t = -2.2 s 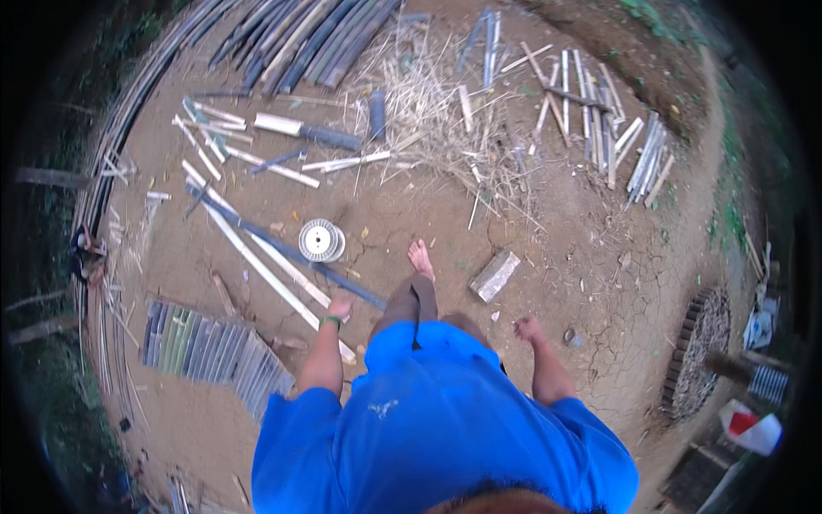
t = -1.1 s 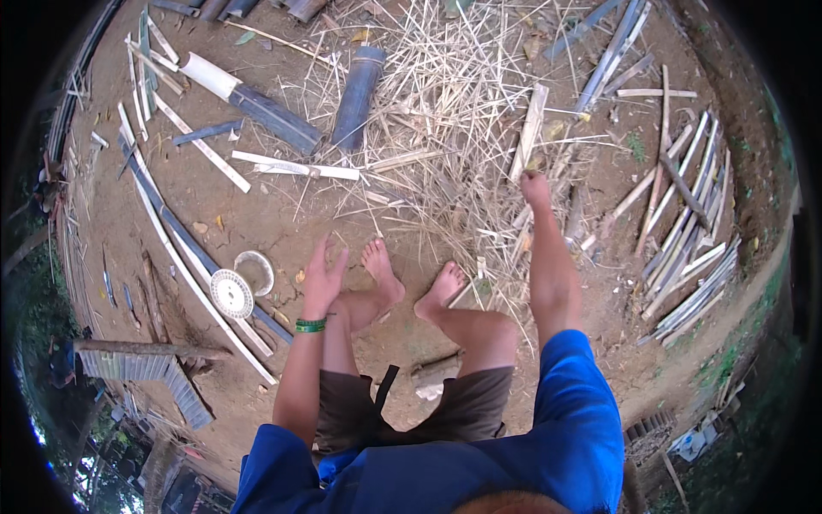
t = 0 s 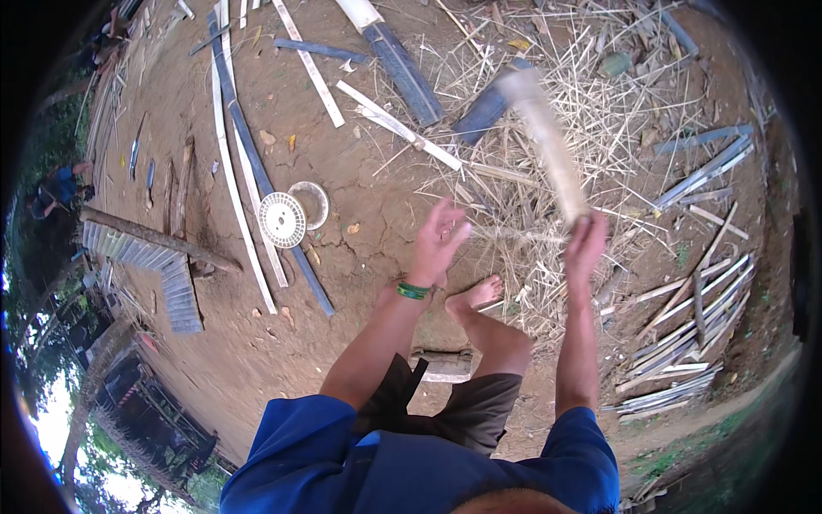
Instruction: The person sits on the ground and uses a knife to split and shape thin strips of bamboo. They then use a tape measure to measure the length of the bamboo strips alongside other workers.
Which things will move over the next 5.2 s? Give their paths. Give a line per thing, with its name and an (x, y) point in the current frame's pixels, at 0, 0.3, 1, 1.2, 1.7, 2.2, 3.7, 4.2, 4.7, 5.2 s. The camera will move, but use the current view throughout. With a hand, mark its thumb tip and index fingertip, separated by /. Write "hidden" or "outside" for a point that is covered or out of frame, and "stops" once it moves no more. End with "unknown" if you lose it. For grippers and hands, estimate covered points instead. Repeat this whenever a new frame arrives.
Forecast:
wide tapered bamboo piece: (546, 145) (356, 210) (262, 175) (269, 181) (180, 196) (74, 195) (90, 192) (113, 159) (87, 151) (66, 92)
narrow pale bamboo strip: (396, 123) (396, 123) (386, 113) (366, 114) (316, 62) (281, 32) (89, 202) (115, 173) (90, 169) (67, 116)
short pale bamboo strip: (388, 126) (388, 126) (388, 126) (382, 131) (320, 47) (337, 58) stops
wooden-handled knife with holes in the blade: (150, 180) (150, 180) (150, 180) (150, 180) (150, 180) (150, 180) (150, 180) (158, 181) (120, 176) (80, 163)
left hand: (465, 227)/(451, 199) (324, 192)/(349, 184) (254, 173)/(269, 168) (264, 177)/(277, 173) (173, 195)/(187, 187) (75, 194)/(76, 195) (84, 203)/(82, 207) (103, 178)/(101, 181) (76, 173)/(74, 175) unknown
right hand: (583, 216)/(583, 213) (434, 221)/(434, 210) (432, 160)/(440, 147) (407, 165)/(418, 156) (347, 85)/(361, 70) (296, 37)/(330, 30) (132, 166)/(135, 165) (157, 188)/(161, 191) (114, 169)/(117, 169) (76, 155)/(79, 157)

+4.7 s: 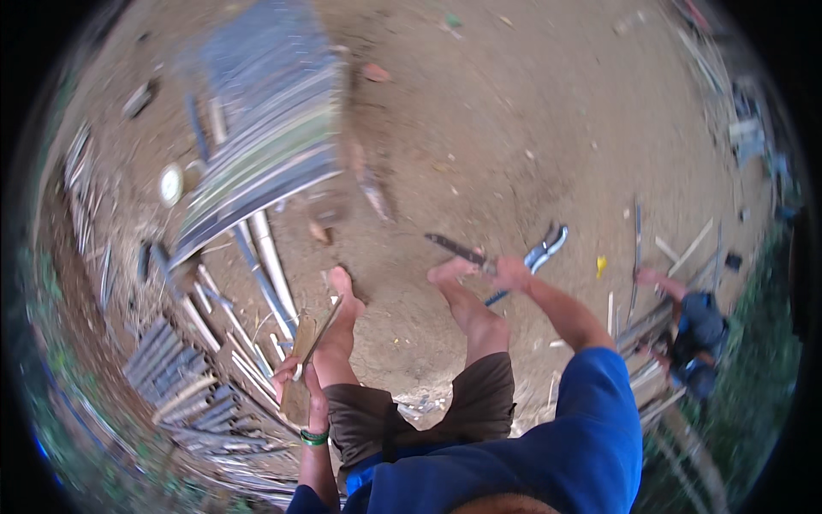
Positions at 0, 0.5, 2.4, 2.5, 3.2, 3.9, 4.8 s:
wide tapered bamboo piece: (301, 366) (184, 446) (134, 265) (136, 267) (149, 261) (158, 269) (155, 264)
narrow pale bamboo strip: (319, 337) (209, 387) hidden hidden (153, 245) stops
wooden-handled knife with holes in the blade: (470, 254) (232, 362) (116, 242) (116, 244) (111, 254) (126, 266) (153, 257)
left hand: (307, 366)/(298, 370) (179, 430)/(177, 436) (133, 262)/(134, 267) (134, 263)/(136, 268) (144, 252)/(149, 260) (157, 265)/(156, 272) (156, 276)/(158, 272)
right hand: (482, 277)/(497, 272) (263, 382)/(281, 375) (121, 235)/(123, 229) (120, 237)/(123, 231) (115, 247)/(119, 242) (133, 254)/(135, 254) (156, 251)/(160, 241)

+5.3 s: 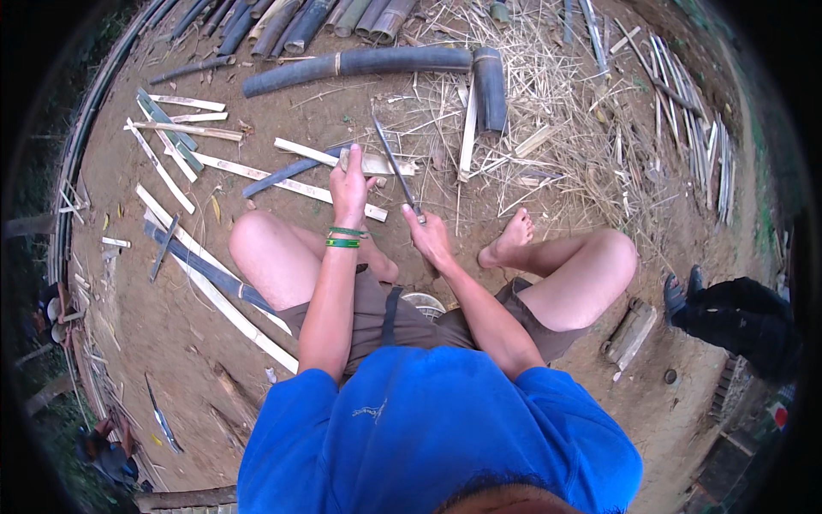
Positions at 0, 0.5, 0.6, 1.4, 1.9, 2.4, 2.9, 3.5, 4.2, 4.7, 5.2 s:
wide tapered bamboo piece: (375, 164) (361, 158) (362, 159) (339, 171) (353, 163) (343, 165) (358, 169) (349, 164) (356, 160) (352, 155) (378, 173)
wooden-handled knife with holes in the blade: (402, 184) (394, 185) (386, 180) (372, 186) (405, 184) (399, 178) (425, 190) (408, 179) (413, 140) (425, 185) (410, 177)
left hand: (356, 147)/(364, 152) (338, 130)/(364, 154) (331, 130)/(357, 151) (291, 157)/(326, 165) (308, 149)/(344, 172) (312, 131)/(348, 161) (316, 134)/(351, 161) (308, 139)/(342, 166) (317, 135)/(349, 165) (325, 136)/(348, 137) (366, 168)/(372, 163)
right hand: (406, 208)/(414, 226) (393, 219)/(406, 227) (392, 219)/(403, 222) (391, 215)/(401, 213) (406, 215)/(414, 213) (410, 211)/(419, 213) (427, 217)/(438, 221) (420, 207)/(428, 208) (417, 178)/(429, 183) (424, 206)/(433, 214) (417, 217)/(431, 227)

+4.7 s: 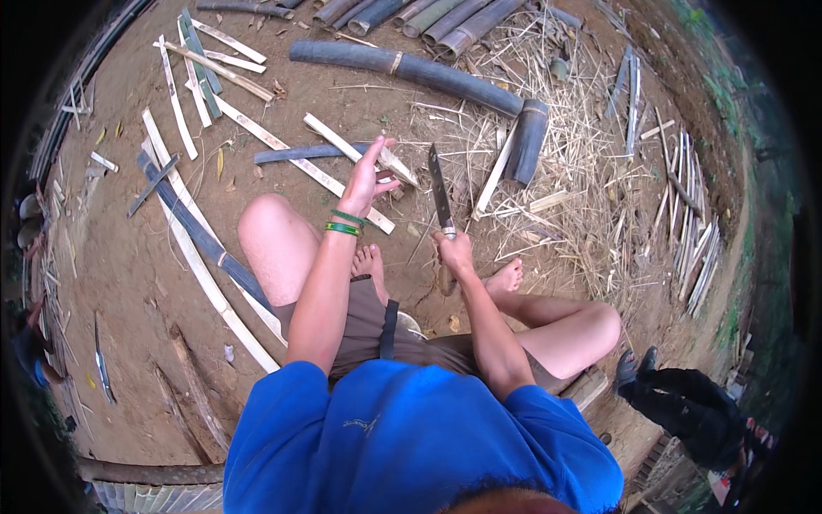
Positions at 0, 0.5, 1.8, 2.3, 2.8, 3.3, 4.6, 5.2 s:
wide tapered bamboo piece: (394, 164) (415, 192) (406, 195) (412, 177) (422, 179) (431, 186) (413, 186) (409, 184)
wooden-handled knife with holes in the blade: (443, 212) (448, 209) (435, 202) (447, 186) (453, 192) (462, 196) (433, 179) (419, 189)
left hand: (377, 136)/(394, 144) (408, 184)/(411, 179) (387, 190)/(392, 190) (406, 170)/(400, 177) (426, 177)/(415, 172) (440, 184)/(425, 175) (417, 179)/(408, 182) (394, 168)/(393, 175)
right hand: (435, 232)/(441, 242) (444, 249)/(450, 261) (433, 225)/(445, 235) (441, 232)/(446, 244) (450, 239)/(460, 245) (465, 245)/(470, 250) (437, 223)/(445, 231) (428, 221)/(436, 222)

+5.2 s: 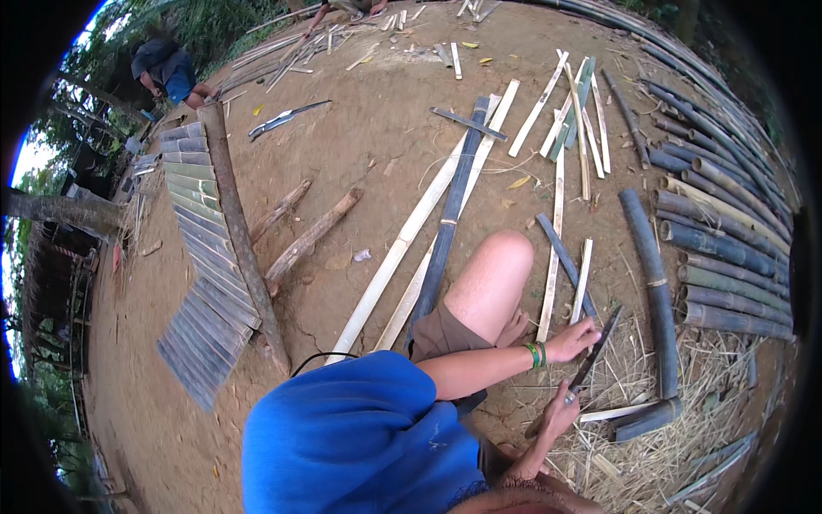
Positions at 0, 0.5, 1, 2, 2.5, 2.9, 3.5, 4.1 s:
wooden-handled knife with holes in the blade: (587, 364) (584, 373) (564, 390) stops
left hand: (602, 338)/(594, 340) (607, 348)/(599, 346) (612, 360)/(612, 358) (617, 362)/(615, 358) stops
right hand: (567, 384)/(566, 391) (563, 390)/(557, 400) (546, 398)/(543, 403) stops

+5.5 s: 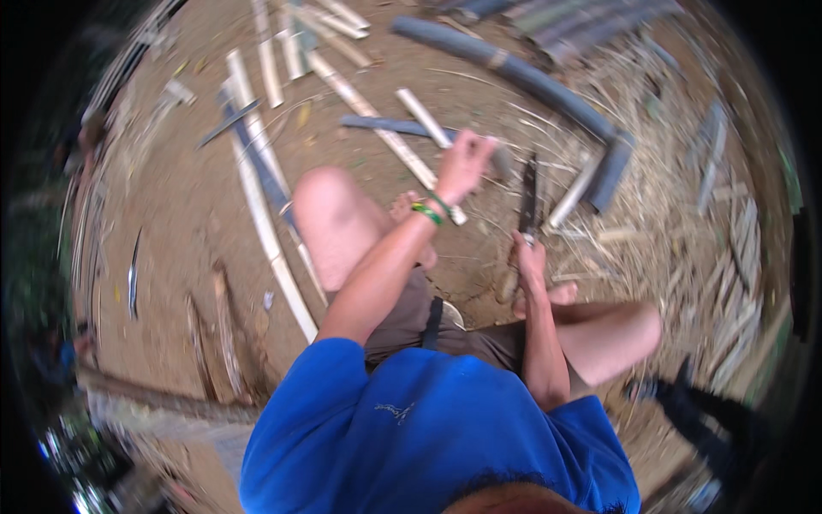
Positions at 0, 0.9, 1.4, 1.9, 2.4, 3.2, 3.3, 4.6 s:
wide tapered bamboo piece: (497, 161) (491, 171) (497, 176) (503, 180) (510, 173) (493, 172) (493, 172) hidden
wooden-handled knife with holes in the blade: (528, 218) (528, 185) (520, 207) (520, 196) (515, 192) (536, 201) (536, 202) (521, 220)
left hand: (492, 141)/(482, 149) (507, 170)/(503, 169) (580, 118)/(580, 76) (501, 187)/(499, 176) (493, 173)/(496, 162) (517, 175)/(506, 168) (517, 176)/(507, 169) (573, 138)/(583, 103)
right hand: (514, 231)/(514, 243) (522, 231)/(528, 242) (520, 241)/(529, 250) (523, 236)/(529, 248) (515, 213)/(522, 226) (526, 245)/(527, 255) (526, 245)/(528, 255) (518, 257)/(523, 265)

